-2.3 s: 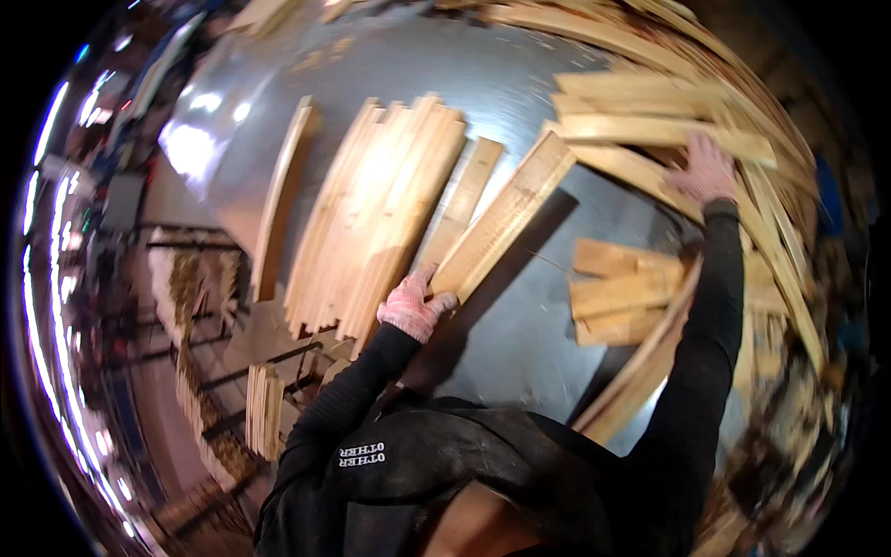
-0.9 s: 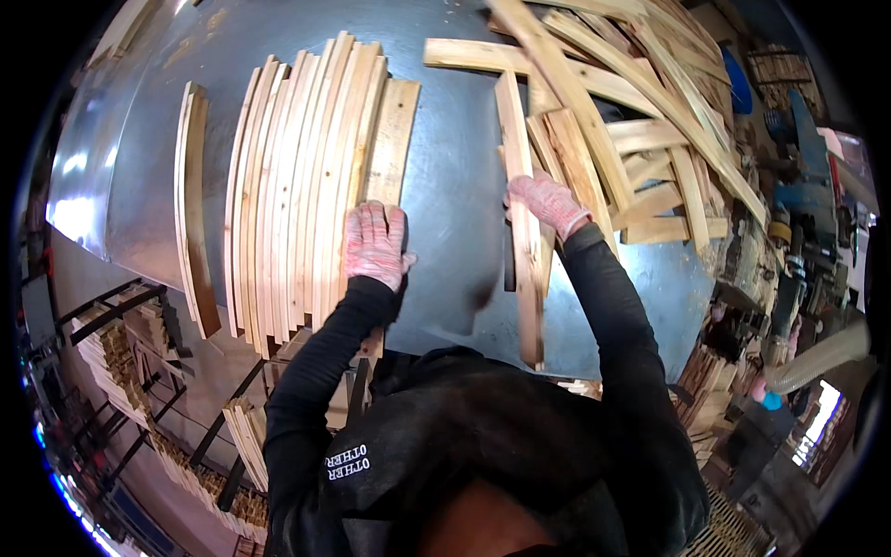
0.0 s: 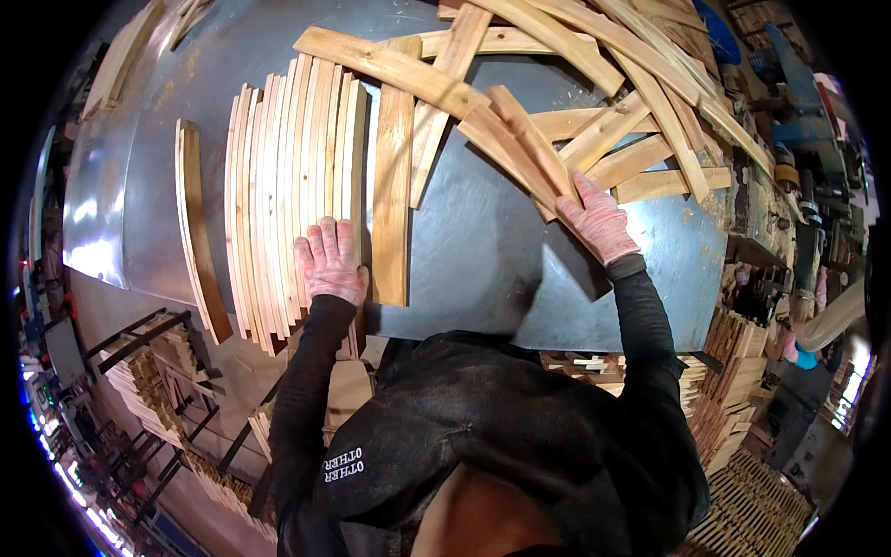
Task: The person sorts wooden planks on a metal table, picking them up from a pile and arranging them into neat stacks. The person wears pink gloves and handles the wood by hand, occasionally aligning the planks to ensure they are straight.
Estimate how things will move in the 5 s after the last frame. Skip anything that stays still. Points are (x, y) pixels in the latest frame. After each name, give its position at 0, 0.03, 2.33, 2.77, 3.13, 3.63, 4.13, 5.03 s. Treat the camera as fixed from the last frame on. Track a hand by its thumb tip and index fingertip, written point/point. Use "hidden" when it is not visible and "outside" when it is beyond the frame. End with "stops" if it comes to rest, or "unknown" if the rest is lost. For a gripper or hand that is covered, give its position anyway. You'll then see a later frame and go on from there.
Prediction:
large stack of planks on edge: (290, 195) (290, 195) (290, 209) (298, 194) (296, 185) (146, 58) (284, 150) (221, 183)
flat knotted plank: (393, 174) (393, 174) (391, 211) (362, 201) (358, 182) hidden hidden hidden
left hand: (365, 268)/(340, 220) (366, 265)/(340, 220) (228, 225)/(205, 217) (256, 207)/(245, 217) (254, 190)/(249, 173) (71, 150)/(95, 103) (232, 193)/(240, 178) (188, 228)/(186, 226)
right hand: (562, 199)/(576, 176) (564, 195)/(576, 178) (385, 243)/(407, 187) (363, 173)/(390, 148) (339, 152)/(367, 117) outside (341, 141)/(371, 112) (244, 188)/(274, 145)

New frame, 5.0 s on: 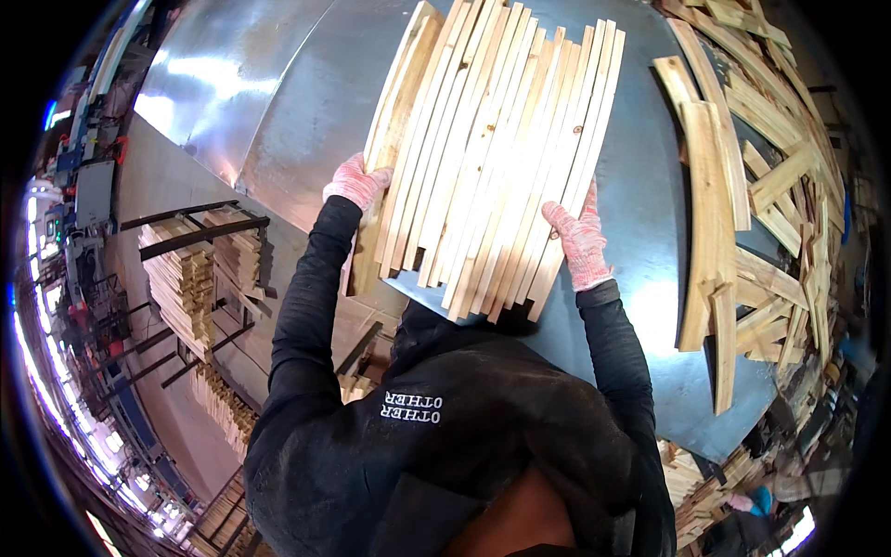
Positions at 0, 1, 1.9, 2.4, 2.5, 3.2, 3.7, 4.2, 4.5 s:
large stack of planks on edge: (494, 160) (398, 121) stops
small bundle of long planks: (394, 125) (324, 206) (302, 190) (304, 115) (316, 132) (318, 117) (316, 127) (294, 201) (294, 201)
long reddish plank: hidden (414, 126) (402, 99) (315, 100) (332, 115) (344, 119) (341, 124) (329, 217) (333, 219)
left hand: (387, 169)/(377, 161) (284, 271)/(315, 247) (269, 264)/(280, 243) (270, 168)/(251, 145) (283, 180)/(267, 154) (306, 187)/(268, 150) (294, 185)/(266, 149) (282, 267)/(298, 248) (283, 258)/(306, 238)
right hand: (549, 203)/(586, 172) outside outside outside (319, 10)/outside (334, 28)/(343, 20) outside outside outside

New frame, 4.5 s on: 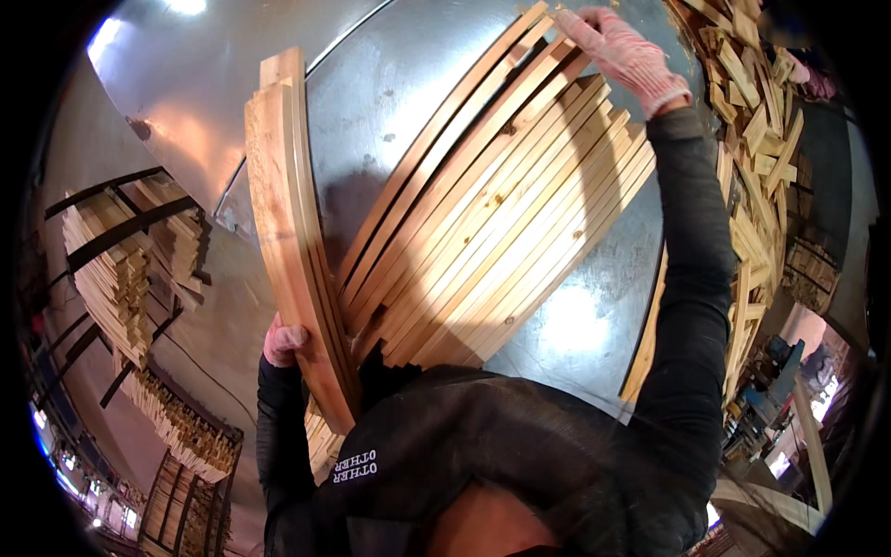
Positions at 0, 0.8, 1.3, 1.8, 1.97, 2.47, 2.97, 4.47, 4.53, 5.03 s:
large stack of planks on edge: (494, 216) (494, 216) (494, 216) (494, 216) (494, 216) (516, 220) (488, 191) (508, 190) stops
small bundle of long planks: (292, 237) (246, 260) (273, 87) (278, 77) (289, 59) (271, 16) (239, 45) stops
pair of long knotted planks: (452, 174) (504, 187) (397, 68) (307, 61) (314, 56) (295, 17) hidden hidden hidden hidden
pair of long pale planks: hidden hidden hidden (672, 310) (672, 310) (672, 310) (672, 310) (596, 352) (595, 366) (328, 33)
bunch of long light planks: hidden hidden hidden hidden hidden hidden hidden (670, 274) (670, 274) (700, 245)
left hand: (301, 336)/(319, 298) (244, 327)/(251, 284) (274, 107)/(251, 95) (291, 88)/(236, 53) (296, 97)/(244, 43) (286, 76)/(260, 26) (437, 168)/(425, 141) (594, 342)/(599, 336) (584, 352)/(594, 344) (290, 124)/(252, 90)
right hand: (561, 23)/(571, 34) (694, 88)/(660, 57) (391, 129)/(407, 114) (352, 184)/(348, 131) (541, 204)/(589, 182) (538, 276)/(555, 263) (507, 266)/(523, 245) (640, 324)/(671, 315) (639, 328)/(669, 317) (674, 293)/(703, 286)

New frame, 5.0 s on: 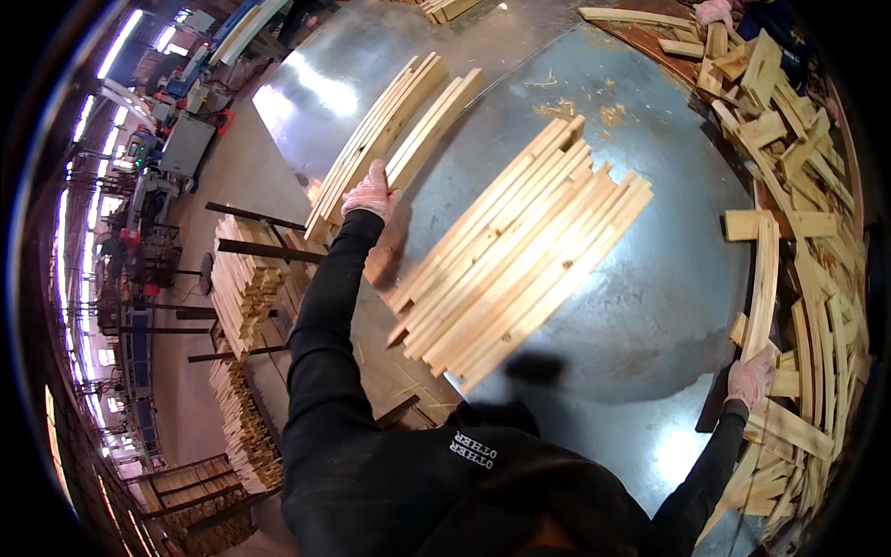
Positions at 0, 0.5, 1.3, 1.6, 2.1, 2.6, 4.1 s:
pair of long pale planks: (422, 139) (391, 152) stops
bunch of long light planks: (760, 299) (693, 390) (622, 492) (614, 492) outside outside hidden
yellowish flat plank: hidden (733, 148) (736, 169) (756, 205) (702, 376) (666, 438) (635, 313)
broad pinkish plank: hidden hidden (744, 420) (744, 420) (744, 420) (744, 420) (635, 372)
left hand: (398, 192)/(377, 167) (486, 208)/(485, 188) (694, 144)/(713, 127) (701, 178)/(720, 154) (676, 319)/(686, 350) (657, 381)/(670, 382) (617, 335)/(617, 330)
right hand: (741, 363)/(770, 347) (651, 423)/(662, 410) (640, 527)/(655, 521) (634, 528)/(655, 517) outside unknown

